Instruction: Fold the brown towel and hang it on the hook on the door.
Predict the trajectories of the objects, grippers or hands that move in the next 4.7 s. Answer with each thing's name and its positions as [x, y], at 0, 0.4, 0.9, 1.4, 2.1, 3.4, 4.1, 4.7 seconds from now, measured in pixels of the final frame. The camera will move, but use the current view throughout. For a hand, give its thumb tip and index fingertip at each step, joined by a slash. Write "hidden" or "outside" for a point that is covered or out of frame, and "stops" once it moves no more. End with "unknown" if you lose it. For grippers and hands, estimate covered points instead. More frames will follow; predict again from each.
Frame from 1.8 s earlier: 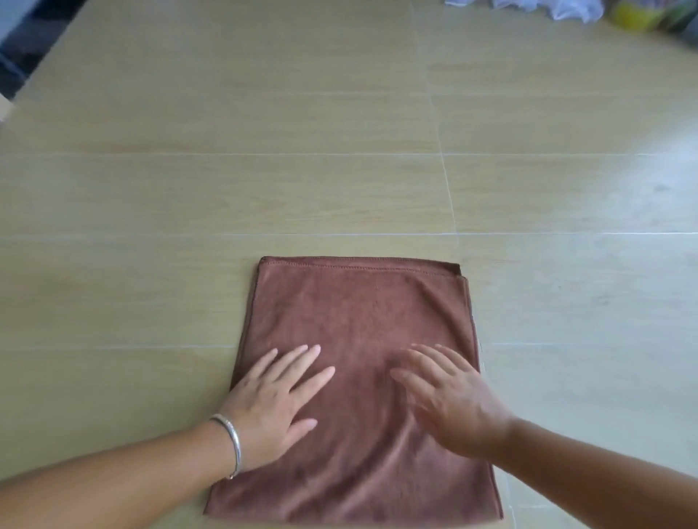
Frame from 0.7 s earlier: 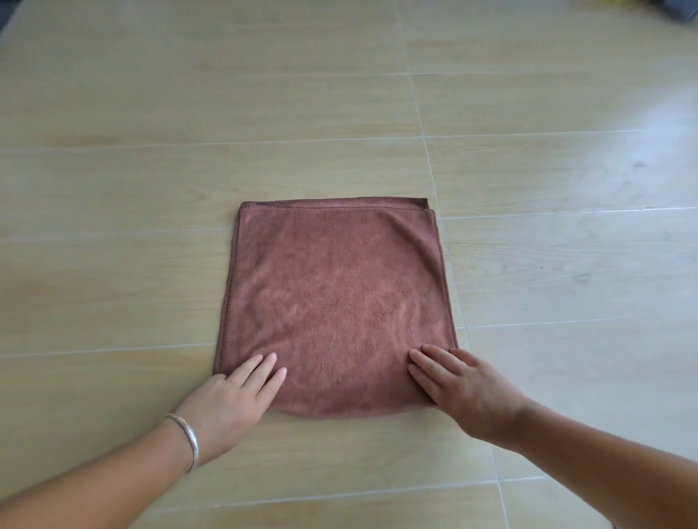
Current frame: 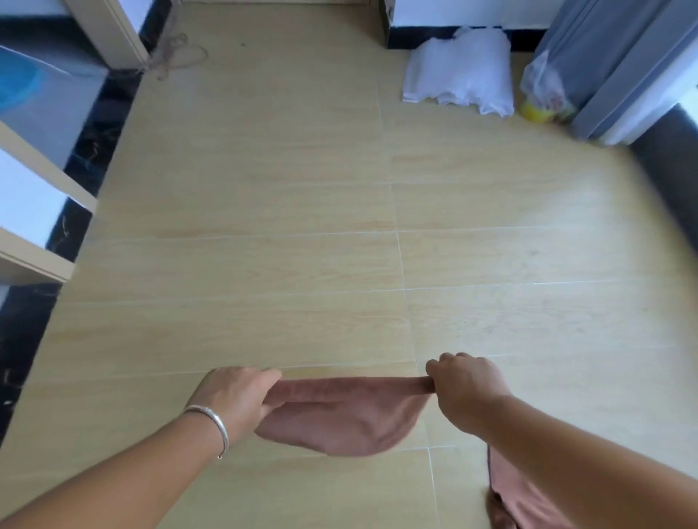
brown towel: [347, 412] [386, 231] hidden hidden hidden hidden hidden hidden
left hand: [277, 392]/[272, 380] [131, 185]/[178, 161] unknown
right hand: [451, 379]/[433, 374] outside/[556, 127] unknown

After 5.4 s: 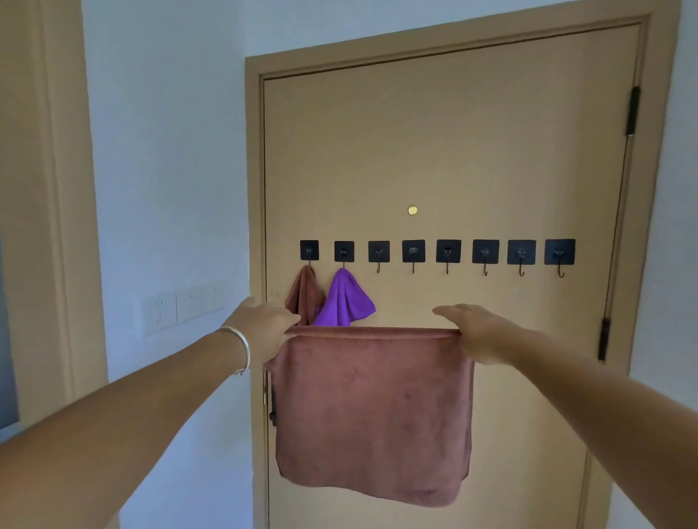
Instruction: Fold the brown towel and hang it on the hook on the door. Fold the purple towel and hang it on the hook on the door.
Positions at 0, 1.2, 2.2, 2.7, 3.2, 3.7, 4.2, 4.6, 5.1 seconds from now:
brown towel: [373, 412] [352, 311] [375, 317] [373, 312] [373, 312] hidden hidden hidden hidden
left hand: [295, 326]/[292, 327] [336, 280]/[349, 273] [357, 313]/[360, 308] [384, 261]/[388, 254] [473, 281]/[481, 257] [572, 318]/[590, 283] outside unknown
right hand: [474, 333]/[435, 305] [417, 281]/[390, 278] [386, 312]/[381, 292] [436, 268]/[430, 259] [527, 286]/[533, 265] [674, 361]/[693, 331] outside unknown

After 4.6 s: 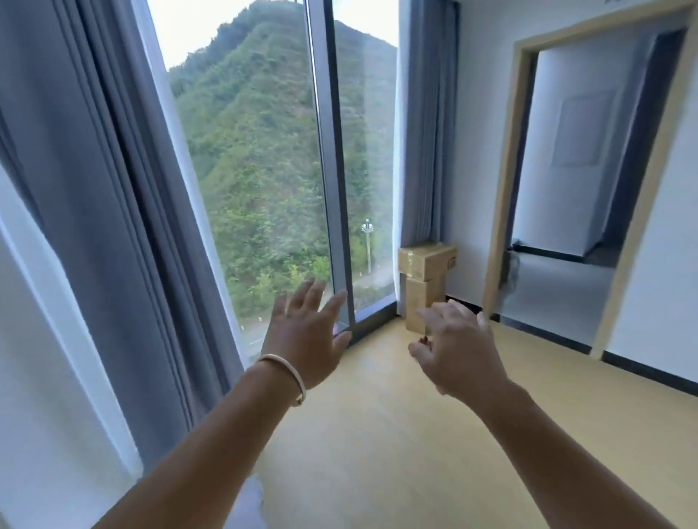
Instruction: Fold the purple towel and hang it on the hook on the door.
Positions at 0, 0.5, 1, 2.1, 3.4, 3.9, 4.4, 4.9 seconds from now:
left hand: [350, 325]/[344, 281] [578, 366]/[562, 323] [655, 358]/[635, 323] [629, 278]/[613, 257] [658, 228]/[645, 218] [627, 227]/[613, 219] [595, 222]/[580, 215] [527, 229]/[512, 225]
right hand: [417, 341]/[415, 309] [648, 382]/[651, 352] outside [670, 285]/[691, 272] [685, 232]/[696, 223] [655, 229]/[660, 221] [616, 221]/[612, 214] [544, 228]/[536, 222]

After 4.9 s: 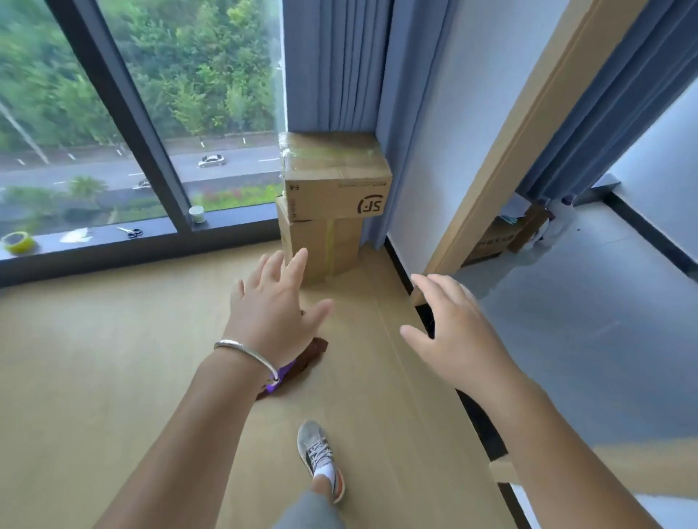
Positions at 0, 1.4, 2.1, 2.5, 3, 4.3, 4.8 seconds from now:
purple towel: [279, 377] [281, 352] [258, 336] [178, 331] [32, 444] outside outside
left hand: [329, 294]/[301, 243] [285, 372]/[275, 355] [234, 340]/[233, 341] [118, 352]/[123, 349] outside outside outside
right hand: [404, 321]/[413, 269] [289, 348]/[277, 348] [265, 318]/[265, 319] [178, 300]/[178, 302] [52, 379]/[49, 391] [196, 496]/[172, 518] [187, 491]/[181, 497]

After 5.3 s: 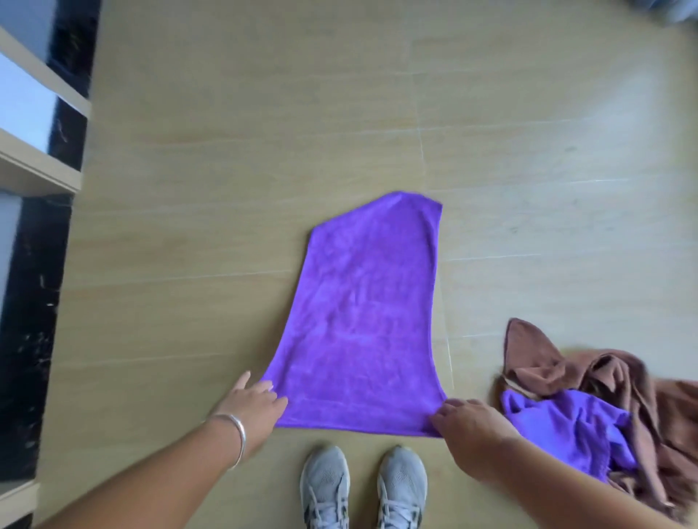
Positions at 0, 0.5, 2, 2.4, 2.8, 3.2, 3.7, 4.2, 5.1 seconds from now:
purple towel: [365, 322] [344, 294] [352, 335] [350, 321] [349, 316] [347, 259] [345, 257] [357, 248] hidden
left hand: [254, 410]/[278, 392] [173, 184]/[209, 192] [267, 361]/[266, 364] [270, 268]/[274, 263] [328, 344]/[328, 317] [320, 269]/[317, 245] [295, 307]/[303, 296] [267, 251]/[281, 244] unknown
right hand: [451, 427]/[432, 419] [574, 158]/[516, 166] [461, 349]/[454, 353] [400, 244]/[401, 233] [379, 323]/[369, 304] [372, 265]/[372, 241] [401, 309]/[389, 292] [452, 242]/[439, 242] unknown

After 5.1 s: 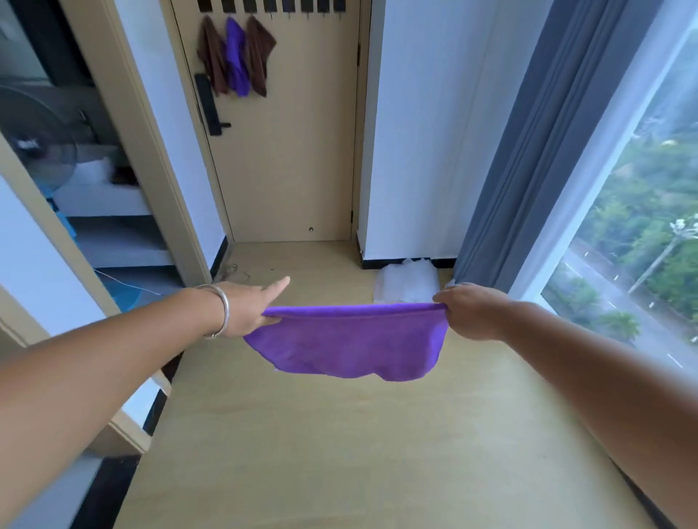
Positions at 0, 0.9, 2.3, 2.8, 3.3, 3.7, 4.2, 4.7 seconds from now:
purple towel: [351, 341] [394, 217] [267, 137] [297, 104] [300, 98] [280, 81] [261, 69] [262, 68]
left hand: [280, 314]/[290, 273] [232, 70]/[225, 0] [184, 51]/[181, 21] [229, 33]/[223, 10] [244, 42]/[240, 25] [233, 33]/[230, 17] [221, 35]/[221, 22] [227, 30]/[227, 19]
right hand: [455, 306]/[444, 316] [636, 46]/[590, 66] [354, 43]/[343, 49] [362, 24]/[353, 32] [355, 36]/[346, 42] [329, 27]/[323, 34] [305, 29]/[300, 34] [302, 29]/[297, 34]

